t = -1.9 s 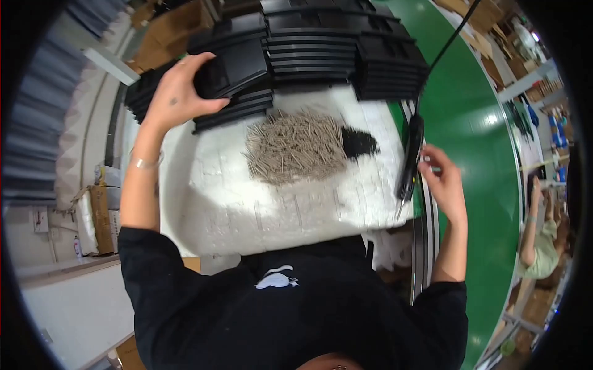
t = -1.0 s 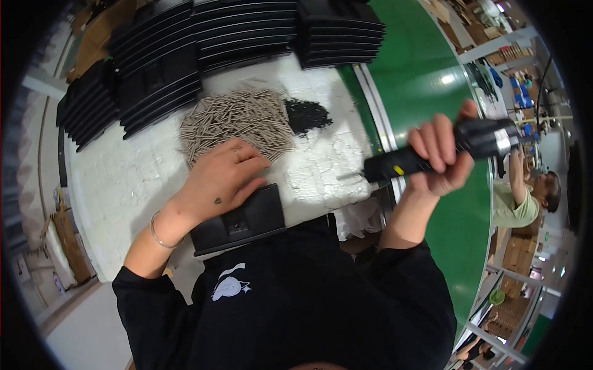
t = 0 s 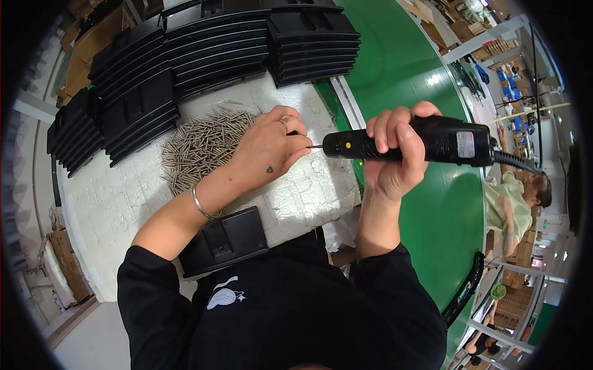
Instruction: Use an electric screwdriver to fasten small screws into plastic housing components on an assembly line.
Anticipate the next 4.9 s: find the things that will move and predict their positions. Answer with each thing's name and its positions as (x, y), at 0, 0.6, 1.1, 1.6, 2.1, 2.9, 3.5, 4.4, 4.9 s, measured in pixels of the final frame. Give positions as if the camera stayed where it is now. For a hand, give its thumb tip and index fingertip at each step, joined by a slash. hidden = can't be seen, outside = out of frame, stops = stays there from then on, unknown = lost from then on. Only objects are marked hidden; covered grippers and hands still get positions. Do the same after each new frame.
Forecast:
black electric screwdriver: (412, 142) (406, 167) (352, 192) (337, 202) (250, 272) (216, 268) (179, 277) (374, 137) (399, 172)
left hand: (306, 154)/(305, 146) (297, 159)/(292, 152) (183, 184)/(181, 175) (178, 206)/(175, 202) (208, 241)/(202, 235) (210, 243)/(205, 235) (217, 244)/(215, 236) (246, 258)/(239, 213) (294, 158)/(296, 150)
right hand: (404, 128)/(418, 104) (410, 163)/(433, 126) (375, 202)/(391, 163) (353, 209)/(368, 165) (249, 299)/(267, 273) (216, 282)/(214, 261) (176, 279)/(176, 268) (358, 120)/(374, 105) (398, 163)/(417, 130)

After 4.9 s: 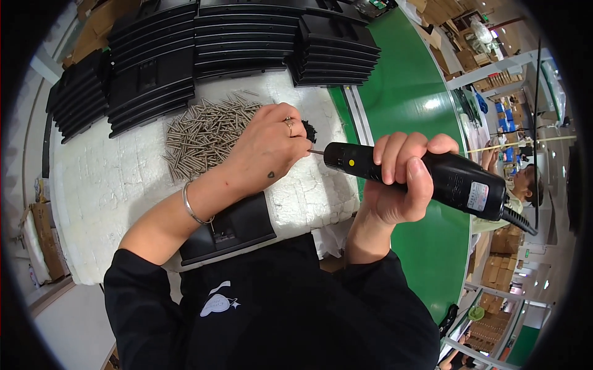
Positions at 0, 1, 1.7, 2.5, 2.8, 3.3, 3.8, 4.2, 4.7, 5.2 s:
black electric screwdriver: (417, 173) (376, 195) (344, 203) (276, 243) (271, 242) (259, 241) (239, 249) (220, 237) (270, 215) (377, 151)
black plastic housing panel: (225, 229) (225, 229) (225, 229) (225, 229) (225, 229) (225, 229) (225, 228) (222, 230) (226, 227) (242, 254)
silver metal pin: hidden hidden hidden (221, 209) (222, 208) (223, 208) (225, 208) (227, 210) (235, 214) hidden
left hand: (303, 155)/(306, 148) (197, 164)/(198, 154) (170, 163)/(170, 157) (216, 220)/(214, 213) (217, 220)/(215, 213) (219, 219)/(216, 212) (223, 221)/(218, 216) (225, 222)/(223, 217) (224, 235)/(219, 218) (232, 275)/(238, 230)
right hand: (417, 165)/(436, 137) (387, 199)/(415, 161) (357, 202)/(375, 166) (262, 256)/(289, 228) (259, 256)/(282, 226) (247, 256)/(265, 227) (228, 268)/(239, 242) (212, 252)/(223, 227) (284, 227)/(285, 185) (365, 129)/(381, 114)

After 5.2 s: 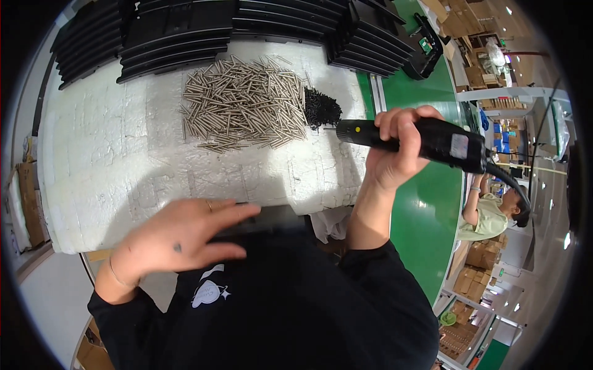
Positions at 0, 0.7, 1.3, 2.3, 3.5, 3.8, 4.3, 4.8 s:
black electric screwdriver: (412, 139) (415, 139) (439, 173) (396, 178) (299, 195) (290, 195) (264, 223) (236, 206)
black plastic housing panel: (255, 227) (231, 187) (233, 192) (233, 192) (233, 192) (233, 192) (235, 190) (230, 192)
left hand: (242, 248)/(254, 199) (240, 215)/(254, 161) (320, 148)/(314, 134) (177, 113)/(182, 112) (210, 188)/(210, 176) (212, 189)/(211, 176) (215, 189)/(215, 178) (221, 191)/(219, 182)
right hand: (406, 117)/(420, 107) (410, 123)/(424, 108) (451, 176)/(473, 151) (400, 179)/(423, 146) (275, 212)/(317, 168) (265, 209)/(299, 168) (234, 244)/(263, 222) (209, 224)/(225, 195)

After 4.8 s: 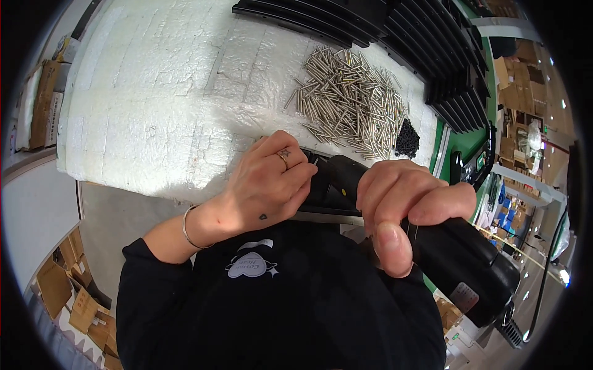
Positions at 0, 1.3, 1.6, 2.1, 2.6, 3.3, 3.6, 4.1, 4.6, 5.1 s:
black electric screwdriver: (423, 236) (479, 211) (485, 225) (484, 243) (471, 243) (460, 243) (452, 244) (449, 237) (444, 240) (469, 242)
black plastic housing panel: (313, 183) (330, 193) stops
silver metal pin: (315, 164) hidden (321, 180) (321, 180) (321, 180) (321, 180) hidden hidden hidden hidden
left hand: (304, 178)/(311, 170) (371, 176)/(390, 157) (407, 153)/(406, 148) (410, 172)/(417, 161) (386, 166)/(390, 154) (300, 149)/(310, 140) (321, 176)/(328, 169) (323, 176)/(329, 170) (319, 178)/(329, 173) (324, 193)/(342, 168)
right hand: (368, 235)/(416, 223) (482, 200)/(496, 193) (489, 217)/(505, 211) (490, 248)/(509, 239) (475, 253)/(494, 241) (460, 255)/(489, 237) (425, 249)/(471, 237) (426, 238)/(462, 222) (397, 237)/(446, 222) (466, 260)/(507, 234)

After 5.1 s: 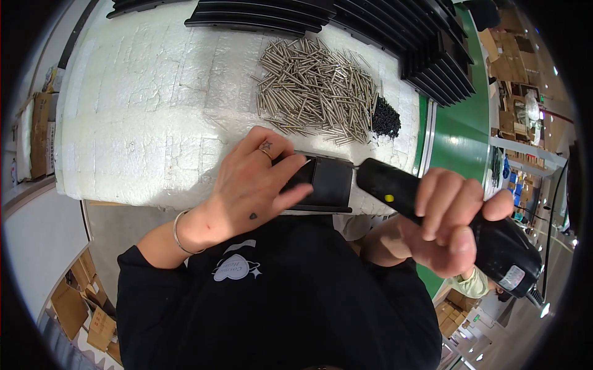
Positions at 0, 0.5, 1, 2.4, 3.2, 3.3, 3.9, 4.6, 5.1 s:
black electric screwdriver: (449, 218) (467, 189) (459, 173) (475, 246) (471, 233) (471, 231) (462, 215) (461, 223) (440, 227)
black plastic housing panel: (301, 182) (146, 117) (97, 104) (86, 127) stops
black plastic housing panel: outside outside outside outside outside outside (287, 187) (291, 176) (291, 176)
left hand: (296, 186)/(307, 158) (118, 147)/(128, 93) (113, 107)/(92, 78) (367, 177)/(372, 167) (245, 7)/outside (243, 28)/(247, 17) (274, 213)/(296, 174) (276, 123)/(279, 118) (263, 160)/(270, 153)
right hand: (448, 240)/(498, 203) (483, 171)/(493, 159) (458, 153)/(471, 146) (472, 265)/(504, 249) (470, 237)/(493, 220) (472, 236)/(495, 219) (469, 220)/(494, 202) (469, 227)/(492, 210) (411, 243)/(465, 215)

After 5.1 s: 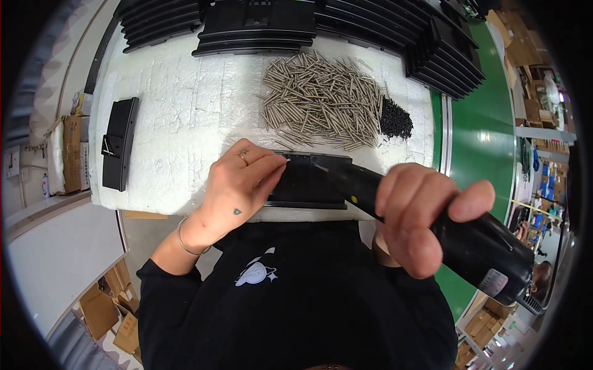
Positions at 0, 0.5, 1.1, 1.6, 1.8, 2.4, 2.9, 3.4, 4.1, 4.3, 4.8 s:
black electric screwdriver: (435, 225) (404, 203) (387, 199) (360, 192) (372, 203) (473, 163) (485, 219) (476, 254) (462, 240) (458, 238) (435, 228)
black plastic housing panel: (301, 181) (301, 181) (294, 181) (294, 180) (297, 180) (303, 183) (313, 187) stops
silver metal pin: (286, 161) (289, 159) (290, 159) (294, 163) (297, 162) hidden hidden hidden (307, 175) (307, 175) hidden
left hand: (277, 168)/(282, 162) (281, 169)/(283, 163) (282, 170)/(281, 164) (291, 176)/(288, 173) (293, 179)/(290, 176) (297, 216)/(316, 173) (362, 174)/(369, 157) (362, 179)/(367, 171) (297, 143)/(299, 135) (282, 146)/(280, 144) (307, 178)/(311, 170)
right hand: (403, 243)/(464, 210) (359, 208)/(413, 169) (343, 207)/(396, 168) (292, 199)/(338, 156) (288, 197)/(317, 158) (461, 142)/(478, 129) (481, 219)/(511, 194) (479, 280)/(515, 260) (465, 258)/(507, 229) (463, 255)/(507, 222) (409, 240)/(469, 213)

